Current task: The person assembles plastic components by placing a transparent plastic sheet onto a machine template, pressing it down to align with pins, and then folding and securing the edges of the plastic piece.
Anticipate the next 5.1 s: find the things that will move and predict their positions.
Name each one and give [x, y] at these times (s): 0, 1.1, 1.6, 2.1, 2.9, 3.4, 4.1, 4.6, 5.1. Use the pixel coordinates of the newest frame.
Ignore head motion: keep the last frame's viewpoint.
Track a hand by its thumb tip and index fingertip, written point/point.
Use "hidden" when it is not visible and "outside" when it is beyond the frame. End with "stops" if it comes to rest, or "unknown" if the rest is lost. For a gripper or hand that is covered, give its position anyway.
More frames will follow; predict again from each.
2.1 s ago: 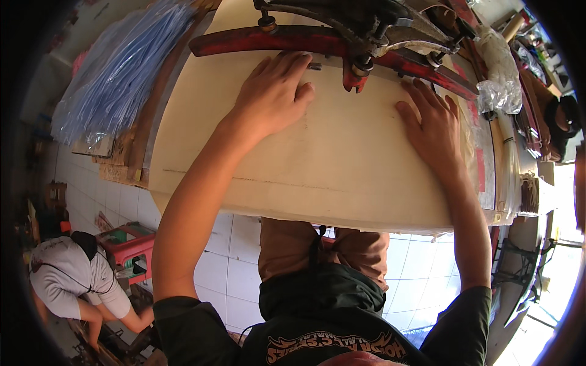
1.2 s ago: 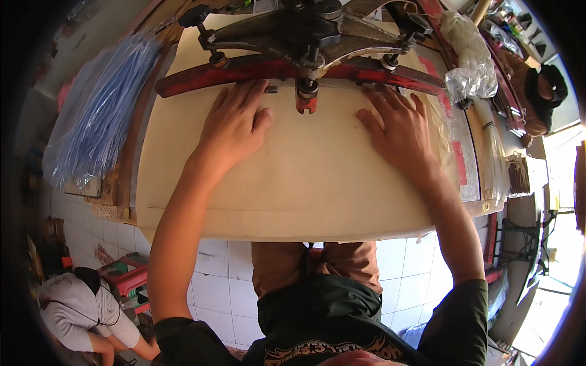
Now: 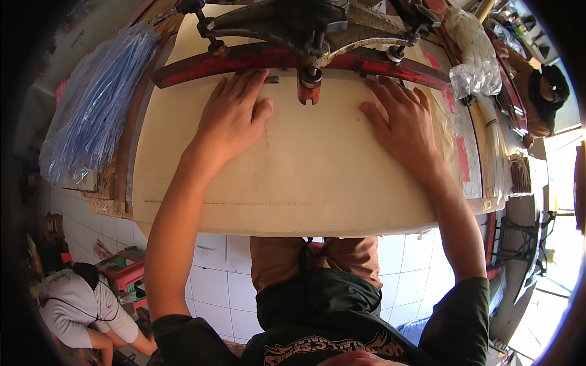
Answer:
clear plastic strip: hidden hidden hidden hidden [489, 167] [334, 170] [352, 148] [336, 129] [333, 136]
left hand: [265, 100]/[261, 70] [269, 98]/[263, 69] [269, 103]/[262, 70] [244, 168]/[236, 127] [314, 212]/[314, 180] [263, 154]/[272, 135] [221, 162]/[246, 129] [286, 123]/[278, 106] [291, 100]/[283, 85]
right hand: [369, 104]/[374, 81] [371, 103]/[375, 79] [372, 112]/[374, 85] [473, 126]/[473, 122] [490, 157]/[480, 160] [406, 186]/[397, 182] [434, 135]/[435, 122] [395, 109]/[392, 101] [368, 93]/[371, 86]

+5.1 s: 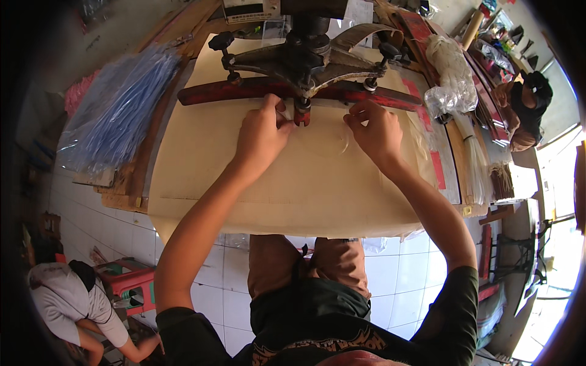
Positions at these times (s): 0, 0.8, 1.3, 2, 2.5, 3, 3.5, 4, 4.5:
clear plastic strip: [322, 154] [321, 146] [319, 148] [323, 149] [323, 146] [323, 145] [323, 147] [323, 147] [318, 140]
left hand: [289, 123]/[283, 111] [301, 142]/[291, 132] [287, 145]/[291, 125] [290, 146]/[292, 119] [289, 141]/[290, 114] [288, 140]/[289, 112] [285, 141]/[289, 108] [288, 139]/[288, 112] [283, 141]/[289, 112]
right hand: [352, 118]/[355, 112] [342, 133]/[350, 114] stops

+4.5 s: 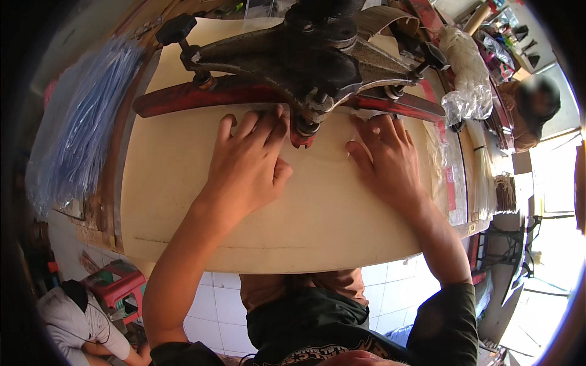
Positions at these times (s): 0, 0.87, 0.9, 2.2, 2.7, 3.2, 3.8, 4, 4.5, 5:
left hand: [273, 159]/[281, 121] [273, 159]/[282, 118] [273, 159]/[282, 119] [280, 154]/[284, 117] [281, 154]/[283, 123] [278, 157]/[281, 124] [272, 157]/[275, 130] stops
right hand: [352, 147]/[359, 120] [348, 140]/[359, 116] [348, 140]/[359, 116] [354, 141]/[359, 117] [354, 141]/[359, 117] [359, 149]/[354, 135] [361, 146]/[359, 123] [360, 145]/[359, 122] [359, 144]/[358, 119] [359, 144]/[358, 118]

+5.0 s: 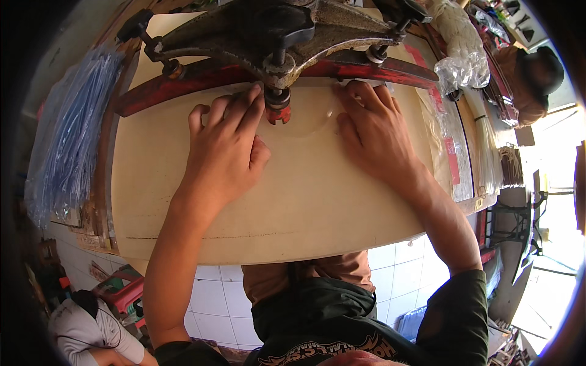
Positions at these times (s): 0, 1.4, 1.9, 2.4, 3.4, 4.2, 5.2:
clear plastic strip: [303, 133] [305, 133] [305, 133] [306, 132] [314, 136] stops
left hand: [253, 139]/[254, 113] [252, 140]/[258, 101] [255, 139]/[254, 112] [258, 142]/[261, 104] [267, 134]/[266, 106] stops
right hand: [347, 116]/[343, 89] [349, 116]/[342, 89] [348, 117]/[343, 90] [336, 119]/[325, 91] stops

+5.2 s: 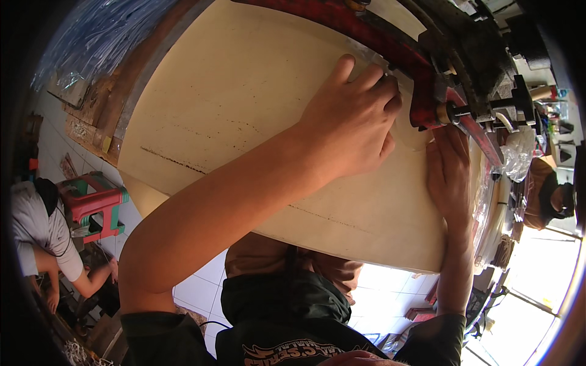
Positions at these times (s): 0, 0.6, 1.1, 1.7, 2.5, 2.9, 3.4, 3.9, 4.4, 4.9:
right hand: [439, 147]/[436, 118] [438, 146]/[435, 120] [438, 146]/[435, 121] [471, 162]/[463, 158] [506, 293]/[507, 282] [433, 243]/[430, 231] [434, 231]/[429, 217] [429, 231]/[424, 218] [419, 236]/[417, 223] [417, 231]/[412, 219]

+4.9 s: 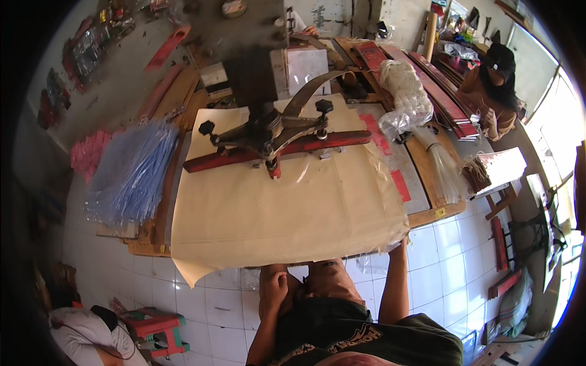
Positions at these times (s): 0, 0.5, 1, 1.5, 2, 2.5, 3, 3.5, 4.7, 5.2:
left hand: [285, 276]/[284, 274] [284, 278]/[282, 274] [274, 287]/[268, 277] stops
right hand: [402, 227]/[393, 221] [399, 240]/[395, 236] [391, 250]/[387, 246] [389, 256]/[385, 252] [389, 251]/[385, 247] [400, 224]/[395, 218] [395, 221]/[391, 213] [377, 244]/[374, 236] [364, 286]/[362, 287] [363, 286]/[361, 287]

